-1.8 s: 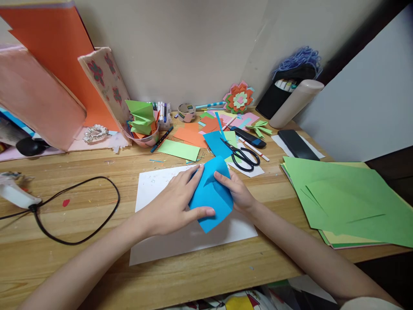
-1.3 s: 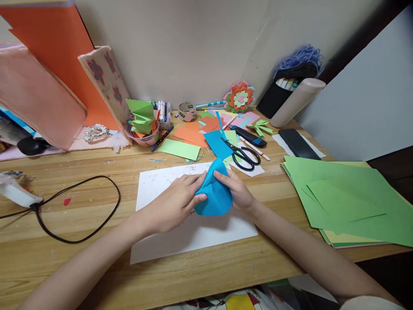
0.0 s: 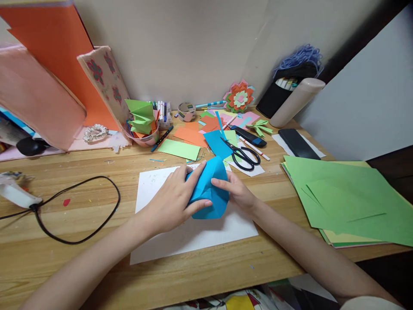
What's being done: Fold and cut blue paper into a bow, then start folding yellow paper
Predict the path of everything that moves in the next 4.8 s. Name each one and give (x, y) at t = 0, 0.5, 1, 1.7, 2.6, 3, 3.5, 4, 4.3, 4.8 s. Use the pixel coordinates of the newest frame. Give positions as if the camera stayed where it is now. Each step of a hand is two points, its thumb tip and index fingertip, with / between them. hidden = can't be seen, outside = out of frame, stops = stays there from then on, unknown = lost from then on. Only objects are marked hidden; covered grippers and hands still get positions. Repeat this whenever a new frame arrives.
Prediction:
creased blue origami paper: (210, 189) (212, 199) (199, 171) (202, 156) (211, 157) (207, 164) (206, 164) (202, 167) (204, 164) (207, 169)
left hand: (212, 202)/(209, 163) (215, 210)/(211, 173) (190, 167)/(191, 156) (193, 157)/(189, 152) (194, 162)/(185, 154) (199, 166)/(203, 166) (202, 169)/(209, 165) (195, 162)/(204, 162) (200, 165)/(205, 161) (202, 165)/(205, 163)
right hand: (211, 181)/(205, 177) (210, 186)/(199, 181) (227, 156)/(225, 151) (208, 163)/(206, 164) (221, 159)/(221, 163) (217, 163)/(215, 165) (214, 166)/(215, 147) (209, 172)/(203, 153) (211, 171)/(204, 154) (215, 165)/(212, 162)

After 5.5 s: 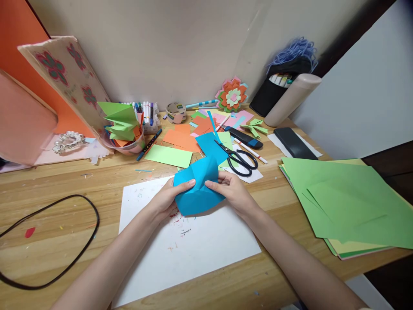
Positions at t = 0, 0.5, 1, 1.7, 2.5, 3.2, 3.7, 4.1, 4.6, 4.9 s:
creased blue origami paper: (198, 188) (200, 189) (200, 183) (194, 189) (198, 192) (200, 195) (197, 204) (198, 204) (203, 193) (207, 196)
left hand: (196, 180)/(199, 175) (197, 184)/(202, 177) (200, 184)/(196, 165) (199, 184)/(199, 177) (198, 181)/(196, 188) (202, 183)/(206, 186) (202, 191)/(204, 196) (203, 190)/(207, 194) (213, 196)/(201, 159) (211, 200)/(213, 175)
right hand: (207, 183)/(203, 176) (208, 183)/(201, 176) (209, 178)/(213, 158) (206, 184)/(195, 177) (208, 186)/(201, 184) (208, 186)/(204, 187) (205, 192)/(204, 196) (207, 191)/(205, 196) (212, 181)/(209, 185) (208, 183)/(208, 187)

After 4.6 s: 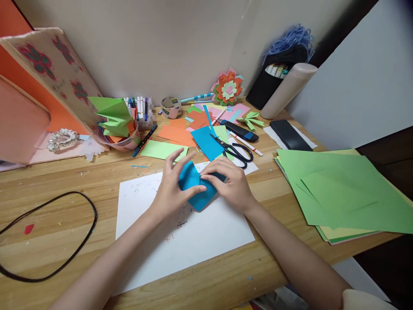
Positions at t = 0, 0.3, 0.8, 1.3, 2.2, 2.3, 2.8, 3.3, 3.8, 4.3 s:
left hand: (207, 188)/(195, 152) (206, 192)/(207, 168) (194, 181)/(198, 168) (196, 182)/(201, 171) (200, 189)/(200, 171) (200, 189)/(201, 171) (190, 180)/(183, 158) (190, 169)/(182, 161) (193, 177)/(191, 168) (199, 185)/(195, 160)
right hand: (206, 174)/(203, 178) (203, 176)/(202, 180) (209, 167)/(213, 152) (201, 180)/(198, 172) (202, 176)/(197, 175) (201, 177)/(197, 175) (203, 172)/(194, 171) (205, 168)/(208, 162) (205, 170)/(207, 170) (208, 174)/(203, 165)

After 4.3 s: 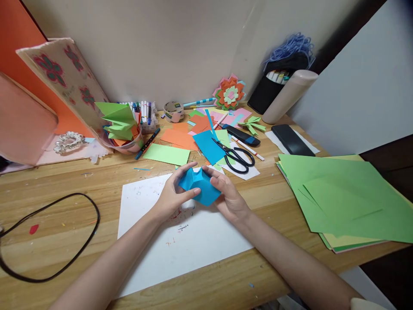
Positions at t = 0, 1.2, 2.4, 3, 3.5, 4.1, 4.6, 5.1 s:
creased blue origami paper: (201, 185) (200, 178) (200, 179) (202, 181) (200, 181) (194, 178) (192, 182) (192, 184)
left hand: (201, 189)/(196, 164) (194, 181)/(191, 168) (192, 179)/(190, 173) (196, 185)/(194, 180) (191, 180)/(188, 176) (190, 180)/(187, 175) (187, 178)/(186, 175) (190, 181)/(189, 178)
right hand: (209, 178)/(204, 169) (205, 187)/(209, 175) (200, 186)/(206, 175) (203, 190)/(205, 179) (199, 195)/(198, 175) (201, 183)/(192, 173) (198, 190)/(195, 174) (199, 186)/(202, 189)

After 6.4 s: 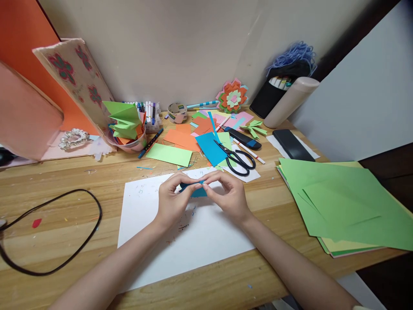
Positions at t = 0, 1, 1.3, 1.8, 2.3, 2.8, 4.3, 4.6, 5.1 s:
creased blue origami paper: (197, 189) (201, 190) (201, 187) (203, 188) (203, 187) (202, 190) (201, 183) (200, 181) (196, 178)
left hand: (199, 183)/(199, 184) (210, 192)/(201, 183) (208, 188)/(198, 177) (209, 188)/(204, 183) (211, 194)/(206, 172) (198, 186)/(205, 177) (203, 187)/(200, 201) (197, 176)/(200, 191) (196, 177)/(194, 180)
right hand: (204, 185)/(205, 186) (207, 177)/(211, 186) (207, 174)/(213, 184) (214, 175)/(222, 189) (210, 174)/(214, 188) (208, 176)/(203, 185) (204, 178)/(208, 190) (210, 171)/(212, 193) (208, 174)/(206, 168)

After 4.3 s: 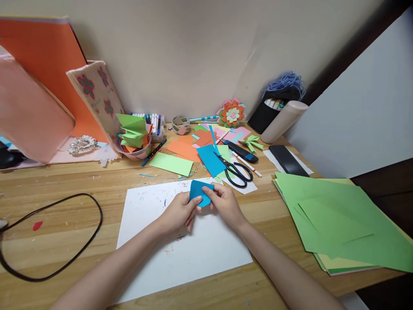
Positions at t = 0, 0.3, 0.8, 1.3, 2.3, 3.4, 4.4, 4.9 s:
creased blue origami paper: (201, 193) (200, 190) (197, 187) (196, 199) (199, 202) (198, 207) (203, 206) (203, 213)
left hand: (203, 196)/(200, 210) (198, 186)/(200, 201) (196, 186)/(194, 189) (196, 186)/(194, 195) (200, 192)/(198, 200) (197, 195)/(190, 204) (202, 196)/(201, 203) (203, 200)/(202, 210)
right hand: (204, 188)/(208, 200) (210, 181)/(211, 203) (208, 184)/(206, 178) (207, 189)/(205, 189) (200, 195)/(197, 195) (202, 196)/(197, 199) (204, 195)/(202, 194) (203, 208)/(205, 203)

